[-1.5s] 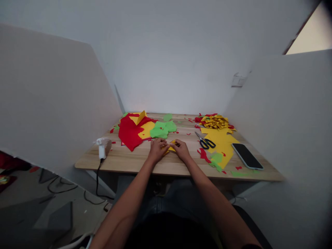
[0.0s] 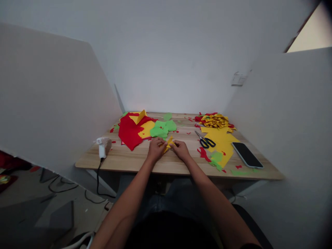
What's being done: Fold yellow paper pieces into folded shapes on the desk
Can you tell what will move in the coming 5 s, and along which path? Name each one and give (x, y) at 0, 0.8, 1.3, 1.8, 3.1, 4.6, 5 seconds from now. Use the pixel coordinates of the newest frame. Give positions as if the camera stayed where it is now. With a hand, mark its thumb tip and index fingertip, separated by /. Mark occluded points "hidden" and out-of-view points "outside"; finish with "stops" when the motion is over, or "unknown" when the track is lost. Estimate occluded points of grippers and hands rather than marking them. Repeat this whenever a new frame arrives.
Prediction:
left hand: (166, 143)/(166, 144) (167, 144)/(166, 145) (166, 145)/(166, 145) (166, 145)/(167, 144) (169, 145)/(170, 146) (166, 143)/(162, 142) (162, 141)/(159, 142)
right hand: (171, 144)/(171, 147) (171, 144)/(169, 147) (171, 145)/(170, 147) (171, 146)/(169, 141) (172, 143)/(172, 147) (171, 145)/(172, 137) (172, 142)/(175, 142)

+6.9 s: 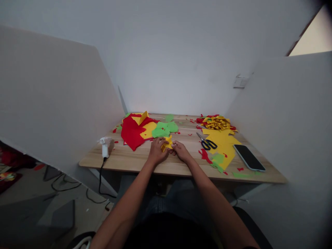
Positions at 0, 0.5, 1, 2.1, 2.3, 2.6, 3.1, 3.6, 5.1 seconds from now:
yellow origami paper: (168, 143) (169, 144) (169, 143) (169, 146) (171, 146) (171, 145) (160, 142) (167, 147) (167, 152)
left hand: (169, 148)/(169, 144) (167, 147)/(168, 145) (167, 147)/(168, 146) (171, 147)/(170, 146) (170, 147)/(170, 147) (168, 147)/(169, 146) (158, 141)/(157, 140) (168, 150)/(166, 141) (168, 153)/(170, 151)
right hand: (172, 145)/(172, 146) (170, 147)/(170, 148) (168, 149)/(169, 153) (172, 146)/(170, 145) (176, 143)/(174, 143) (185, 139)/(182, 140) (177, 146)/(177, 137) (175, 147)/(172, 146) (173, 151)/(173, 157)

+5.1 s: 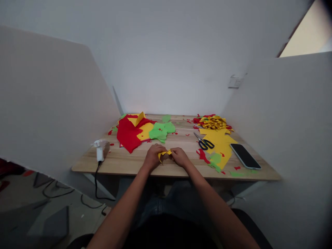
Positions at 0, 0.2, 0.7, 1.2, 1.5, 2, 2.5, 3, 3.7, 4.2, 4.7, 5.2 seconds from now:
yellow origami paper: (164, 154) (164, 154) (163, 152) (166, 154) (169, 147) (165, 156) (164, 155) (163, 148) (161, 147) (165, 146) (159, 142) (163, 145)
left hand: (166, 154)/(168, 152) (165, 154)/(167, 152) (165, 153)/(166, 151) (164, 155)/(168, 153) (164, 151)/(165, 142) (165, 150)/(166, 149) (162, 147)/(161, 150) (163, 147)/(162, 145) (162, 147)/(160, 141) (164, 150)/(163, 144) (162, 144)/(161, 144) (164, 147)/(162, 152)
right hand: (171, 153)/(170, 159) (170, 151)/(171, 158) (173, 151)/(171, 146) (171, 152)/(170, 157) (175, 146)/(172, 149) (170, 151)/(166, 152) (173, 146)/(170, 149) (169, 149)/(169, 151) (173, 145)/(172, 145) (171, 148)/(171, 151) (167, 147)/(167, 147) (165, 148)/(166, 150)

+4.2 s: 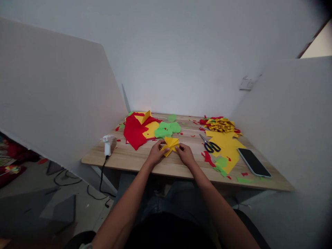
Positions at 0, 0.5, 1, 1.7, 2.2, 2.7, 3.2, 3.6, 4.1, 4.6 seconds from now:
yellow origami paper: (170, 145) (164, 141) (168, 144) (166, 145) (165, 145) (167, 147) (169, 149) (168, 150) stops
left hand: (169, 150)/(168, 144) (167, 144)/(166, 143) (170, 146)/(166, 151) (168, 146)/(169, 146) (168, 146)/(167, 143) (169, 147)/(169, 145) (161, 147)/(163, 143) (166, 158)/(169, 157) stops
right hand: (176, 147)/(176, 151) (172, 147)/(171, 147) (170, 147)/(171, 150) (169, 150)/(171, 152) (169, 150)/(170, 151) (170, 149)/(170, 150) (172, 152)/(173, 154) (178, 150)/(177, 146) (174, 153)/(173, 150) (173, 154)/(172, 151)

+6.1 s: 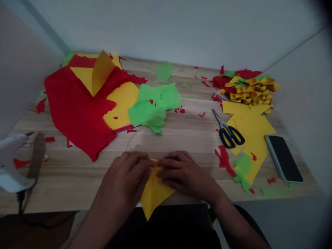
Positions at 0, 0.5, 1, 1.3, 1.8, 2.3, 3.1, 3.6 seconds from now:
yellow origami paper: (155, 185) (153, 176) (154, 169) (153, 168) (155, 166) (154, 163) (156, 158) (156, 154)
left hand: (150, 171)/(156, 166) (146, 178)/(156, 173) (150, 175)/(157, 168) (149, 175)/(155, 169) (152, 169)/(157, 164) (154, 169)/(156, 162) (154, 163)/(156, 157) (156, 159)/(159, 159)
right hand: (166, 183)/(158, 179) (162, 183)/(159, 173) (164, 171)/(160, 166) (164, 176)/(159, 170) (164, 171)/(159, 165) (165, 165)/(159, 162) (165, 160)/(161, 159) (162, 155)/(159, 155)

